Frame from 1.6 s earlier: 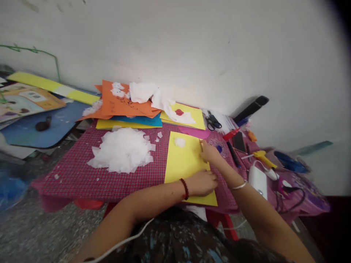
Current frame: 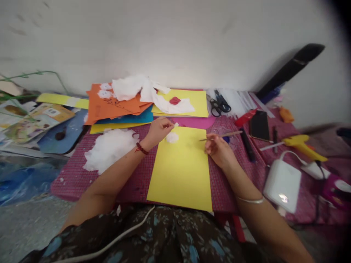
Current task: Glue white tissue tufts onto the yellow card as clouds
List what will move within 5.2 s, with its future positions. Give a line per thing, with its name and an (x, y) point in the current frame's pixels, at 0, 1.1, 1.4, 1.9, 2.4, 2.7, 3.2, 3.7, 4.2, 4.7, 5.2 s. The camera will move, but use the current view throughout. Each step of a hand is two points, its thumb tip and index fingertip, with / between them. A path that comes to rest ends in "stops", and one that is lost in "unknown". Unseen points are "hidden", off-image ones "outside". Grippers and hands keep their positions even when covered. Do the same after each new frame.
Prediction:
thin wooden-handled craft tool: (221, 136) (213, 129) (211, 129) (205, 129) (203, 129) (202, 129) (202, 129) (202, 130) (204, 129) stops
small white tissue piece: (176, 125) (188, 140) stops
left hand: (173, 127)/(173, 130) (185, 140)/(185, 143) (185, 141)/(185, 143) (187, 142)/(187, 144) (187, 142)/(187, 144) (188, 142)/(187, 145) (187, 141)/(187, 144) (187, 141)/(187, 144) (187, 141)/(186, 144) (187, 141)/(187, 144) (181, 142)/(188, 143)
right hand: (214, 137)/(207, 138) (204, 129)/(200, 132) (202, 130)/(199, 133) (198, 131)/(196, 133) (198, 132)/(195, 134) (196, 132)/(194, 135) (196, 133)/(194, 135) (196, 133)/(194, 136) (198, 130)/(197, 134) (196, 131)/(195, 134) (199, 131)/(197, 134)

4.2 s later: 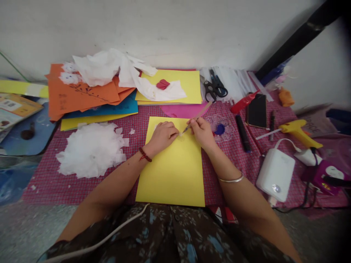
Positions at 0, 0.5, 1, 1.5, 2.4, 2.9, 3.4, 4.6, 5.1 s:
thin wooden-handled craft tool: (196, 118) (196, 119) (199, 118) (195, 119) (199, 121) (204, 118) (205, 119) (215, 115) (214, 116)
small white tissue piece: hidden hidden hidden hidden hidden (123, 137) (119, 126) (189, 128) (188, 127)
left hand: (178, 133)/(177, 136) (177, 133)/(177, 136) (171, 134)/(179, 134) (172, 134)/(179, 135) (171, 127)/(177, 126) (122, 133)/(119, 133) (119, 126)/(116, 128) (188, 128)/(188, 126) (183, 127)/(185, 129)
right hand: (190, 119)/(188, 124) (188, 121)/(186, 124) (191, 121)/(188, 124) (187, 123)/(185, 125) (188, 123)/(188, 126) (195, 119)/(195, 122) (197, 118)/(195, 123) (206, 116)/(202, 120) (204, 117)/(203, 119)

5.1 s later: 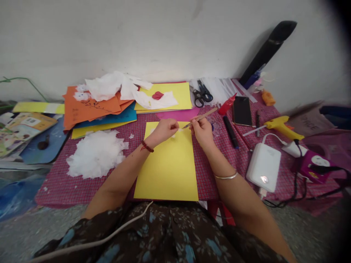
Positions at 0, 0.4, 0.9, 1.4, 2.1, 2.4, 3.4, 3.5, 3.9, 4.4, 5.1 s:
thin wooden-handled craft tool: (200, 118) (193, 121) (189, 124) (187, 124) (190, 124) (189, 125) (191, 124) (190, 124) (190, 124) (190, 124) (183, 130)
small white tissue piece: (180, 129) (178, 136) (176, 137) (173, 136) stops
small white tissue piece: hidden hidden hidden hidden hidden hidden (125, 147) (125, 147) (125, 147) (128, 146) (155, 134)
left hand: (175, 129)/(177, 131) (174, 134)/(174, 137) (173, 134)/(173, 138) (167, 132)/(173, 131) (170, 135)/(172, 137) (171, 135)/(172, 137) (130, 124)/(134, 124) (119, 128)/(122, 128) (119, 143)/(122, 144) (126, 148)/(127, 147) (150, 132)/(151, 135)
right hand: (192, 119)/(191, 121) (186, 124)/(186, 126) (183, 126)/(183, 128) (180, 127)/(180, 129) (184, 125)/(183, 128) (182, 126)/(181, 129) (184, 124)/(184, 127) (183, 124)/(184, 127) (183, 125)/(184, 127) (183, 125)/(184, 127) (175, 132)/(176, 133)

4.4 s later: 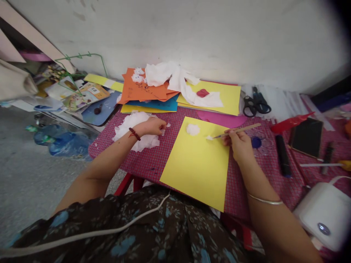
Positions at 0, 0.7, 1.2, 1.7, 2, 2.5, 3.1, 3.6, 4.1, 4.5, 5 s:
thin wooden-handled craft tool: (237, 131) (227, 135) (231, 134) (255, 126) (245, 135) (237, 134) (239, 134) (256, 135) (239, 135) (238, 135) (235, 135)
small white tissue piece: (163, 132) (195, 130) (198, 130) (214, 137) (212, 132) (198, 138) (201, 137) (220, 141) (217, 142) stops
left hand: (162, 133)/(162, 133) (191, 126)/(190, 129) (194, 131)/(195, 132) (211, 135)/(209, 138) (211, 133)/(207, 131) (192, 137)/(196, 137) (198, 138)/(198, 138) (216, 139)/(217, 141) (212, 141)/(213, 142) (211, 139)/(212, 140) (211, 137)/(214, 139)
right hand: (228, 129)/(227, 132) (218, 134)/(217, 135) (221, 133)/(220, 134) (245, 122)/(241, 126) (234, 131)/(232, 135) (226, 131)/(225, 135) (228, 131)/(228, 134) (244, 131)/(242, 133) (229, 135)/(227, 137) (228, 135)/(226, 136) (226, 134)/(224, 136)

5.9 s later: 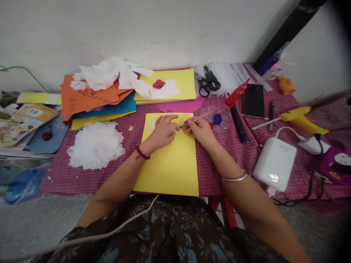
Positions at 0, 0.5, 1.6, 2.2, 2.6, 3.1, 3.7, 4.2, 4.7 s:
thin wooden-handled craft tool: (196, 119) (198, 119) (196, 119) (195, 121) (200, 119) (199, 119) (199, 120) (188, 124) (190, 123)
small white tissue piece: hidden hidden hidden hidden hidden (119, 137) (141, 135) (156, 135) (172, 130)
left hand: (173, 133)/(178, 132) (172, 127)/(173, 128) (168, 127)/(175, 128) (170, 129)/(177, 130) (154, 124)/(162, 121) (117, 135)/(118, 136) (140, 132)/(138, 129) (155, 135)/(154, 135) (167, 133)/(168, 137)
right hand: (186, 120)/(184, 123) (190, 116)/(189, 121) (187, 119)/(186, 122) (186, 121)/(185, 123) (191, 119)/(191, 121) (190, 119)/(191, 122) (191, 119)/(192, 121) (182, 125)/(180, 125) (183, 123)/(181, 124)

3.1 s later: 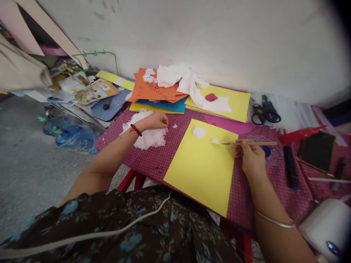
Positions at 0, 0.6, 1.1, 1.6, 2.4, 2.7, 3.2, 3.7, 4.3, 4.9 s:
thin wooden-handled craft tool: (250, 143) (252, 144) (235, 143) (237, 143) (234, 143) (234, 144) (233, 145) (243, 143) (241, 141) (248, 142)
small white tissue piece: (166, 129) (187, 135) (200, 141) (214, 142) stops
left hand: (165, 127)/(165, 128) (188, 132)/(188, 130) (199, 140)/(198, 140) (208, 143)/(208, 146) (210, 144)/(211, 146) (210, 144)/(211, 147) (211, 142)/(211, 145) (210, 140)/(211, 143) (208, 140)/(215, 138) (208, 143)/(210, 143)
right hand: (240, 140)/(238, 142) (244, 140)/(241, 142) (228, 141)/(224, 141) (230, 141)/(226, 140) (228, 141)/(223, 141) (224, 142)/(219, 144) (223, 142)/(219, 143) (234, 138)/(230, 141) (236, 137)/(233, 139) (239, 138)/(236, 140)

